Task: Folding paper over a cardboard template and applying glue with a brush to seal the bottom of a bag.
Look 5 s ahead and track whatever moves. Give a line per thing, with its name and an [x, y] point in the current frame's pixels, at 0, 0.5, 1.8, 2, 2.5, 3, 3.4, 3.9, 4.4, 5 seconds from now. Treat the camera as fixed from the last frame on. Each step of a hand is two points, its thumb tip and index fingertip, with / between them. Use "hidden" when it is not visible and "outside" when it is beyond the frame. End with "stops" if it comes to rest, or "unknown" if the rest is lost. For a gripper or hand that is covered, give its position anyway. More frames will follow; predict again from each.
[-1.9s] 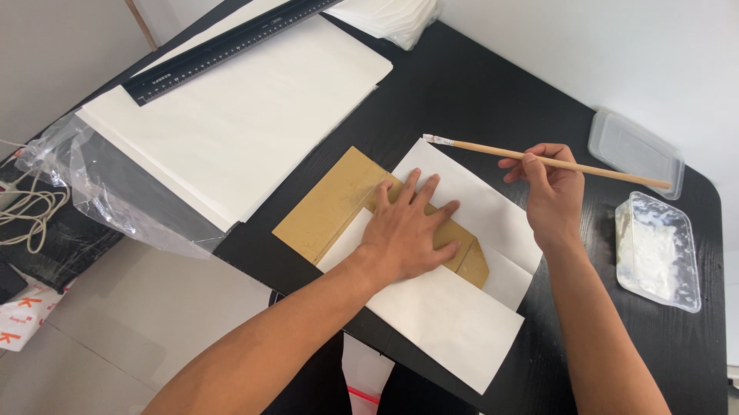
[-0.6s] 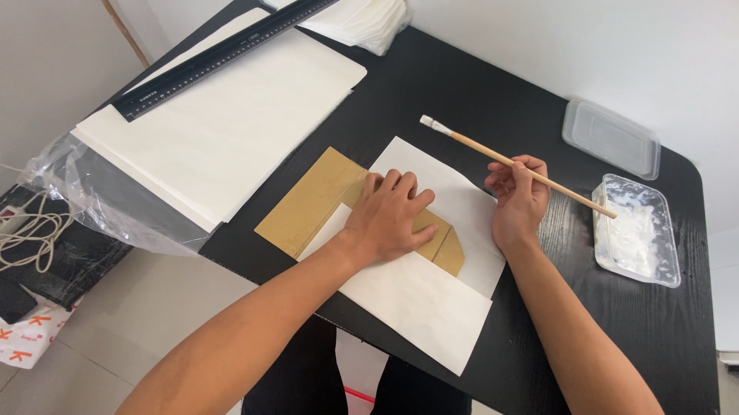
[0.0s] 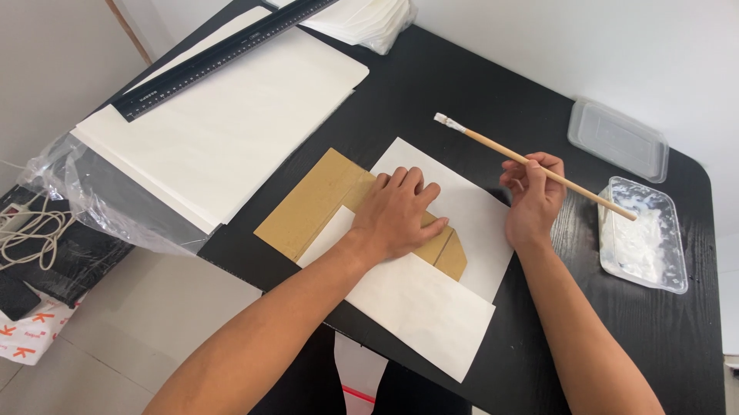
wooden-handled glue brush: [535, 167] [510, 168] [507, 173] [511, 176] [523, 187] [537, 198] [549, 207] [566, 223] [580, 233] [596, 252]
left hand: [449, 219]/[426, 204] [452, 224]/[439, 191] [453, 225]/[429, 183] stops
right hand: [533, 160]/[529, 158] [504, 161]/[502, 158] [499, 165]/[495, 165] [502, 168]/[499, 168] [517, 179]/[513, 178] [528, 192]/[526, 190] [540, 201]/[536, 198] [557, 215]/[554, 211] [573, 229]/[569, 223] [590, 245]/[587, 243]

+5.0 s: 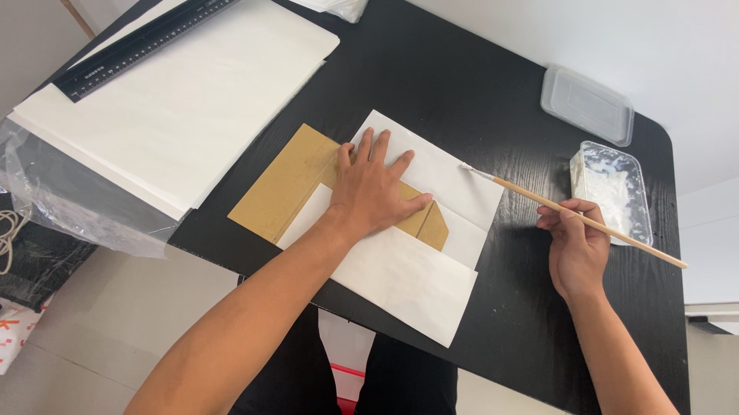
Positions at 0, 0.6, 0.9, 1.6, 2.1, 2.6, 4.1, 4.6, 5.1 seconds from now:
wooden-handled glue brush: [570, 214] [588, 229] [599, 238] [557, 192] [535, 143] [499, 126] [511, 142] [524, 154] [534, 162]
left hand: [432, 196]/[409, 154] [431, 195]/[410, 153] [431, 196]/[410, 154] [436, 197]/[401, 153] [435, 194]/[395, 149] stops
right hand: [565, 209]/[562, 207] [582, 224]/[580, 223] [590, 233]/[590, 231] [543, 185]/[542, 177] [506, 127]/[501, 124] [481, 116]/[469, 118] [491, 130]/[481, 134] [506, 140]/[496, 144] [517, 149]/[507, 152]

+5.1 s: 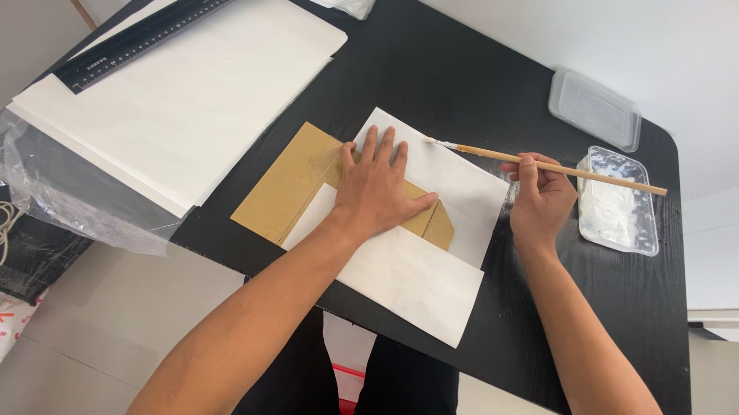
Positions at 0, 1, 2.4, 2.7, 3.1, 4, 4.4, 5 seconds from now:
wooden-handled glue brush: [544, 166] [564, 184] [595, 206] [606, 211] [622, 220] [646, 198] [554, 107] [504, 107]
right hand: [528, 152]/[517, 154] [545, 175]/[537, 171] [576, 194]/[569, 196] [585, 202]/[581, 201] [595, 213]/[591, 210] [634, 199]/[641, 192] [515, 105]/[512, 104] [469, 98]/[463, 101]

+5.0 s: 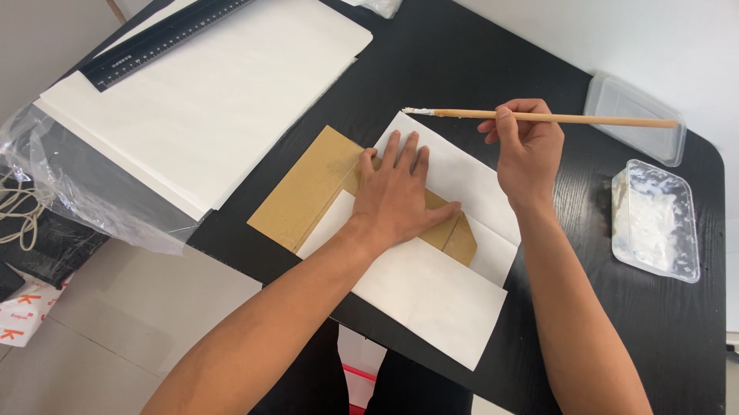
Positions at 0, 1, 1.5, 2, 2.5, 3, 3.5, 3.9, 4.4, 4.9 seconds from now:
wooden-handled glue brush: [540, 118] [536, 122] [549, 119] [555, 120] [551, 122] [543, 123] [551, 121] [552, 120] [568, 119] [543, 123]
right hand: [502, 107]/[495, 110] [497, 117]/[489, 117] [505, 118]/[496, 115] [509, 114]/[498, 112] [506, 116]/[497, 114] [504, 119]/[495, 117] [506, 119]/[498, 119] [509, 119]/[500, 119] [520, 114]/[513, 115] [500, 120]/[493, 119]

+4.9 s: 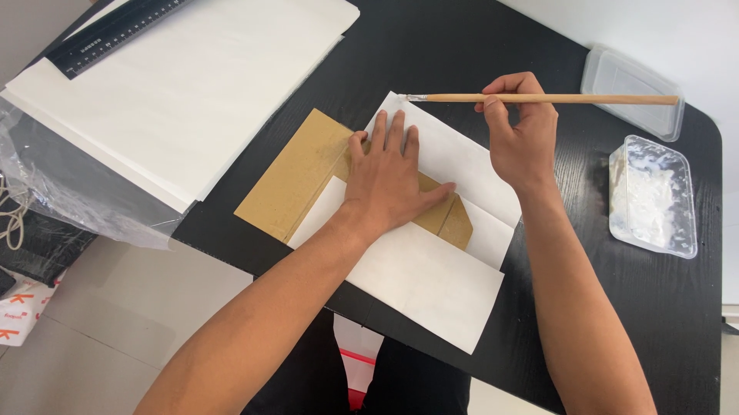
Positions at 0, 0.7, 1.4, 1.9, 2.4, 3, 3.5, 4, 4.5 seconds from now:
wooden-handled glue brush: [539, 98] [557, 96] [562, 103] [585, 101] [600, 108] [543, 95] [601, 121] [549, 101] [609, 121]
right hand: [494, 97]/[487, 96] [508, 94]/[499, 93] [512, 104]/[502, 103] [532, 101]/[521, 92] [551, 106]/[537, 104] [498, 93]/[492, 99] [554, 120]/[544, 117] [508, 99]/[500, 99] [561, 116]/[552, 116]

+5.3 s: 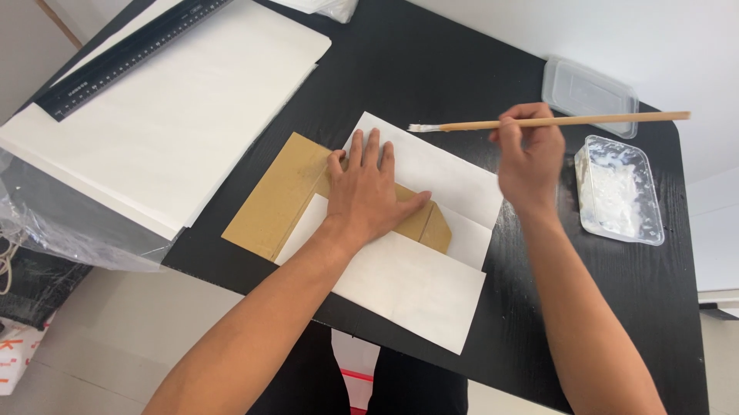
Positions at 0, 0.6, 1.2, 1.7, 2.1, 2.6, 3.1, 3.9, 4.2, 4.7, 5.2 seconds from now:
wooden-handled glue brush: [548, 121] [553, 121] [529, 128] [561, 117] [541, 108] [520, 98] [545, 127] [586, 132] [559, 132] [553, 143] [577, 156]
left hand: [435, 194]/[388, 150] [435, 196]/[390, 151] [433, 194]/[402, 158] [431, 197]/[408, 161] stops
right hand: [508, 120]/[500, 119] [513, 119]/[504, 119] [490, 124]/[484, 125] [511, 111]/[504, 110] [496, 90]/[492, 95] [454, 94]/[457, 104] [492, 125]/[487, 128] [537, 122]/[530, 127] [515, 127]/[511, 126] [512, 139]/[508, 139] [538, 150]/[535, 154]

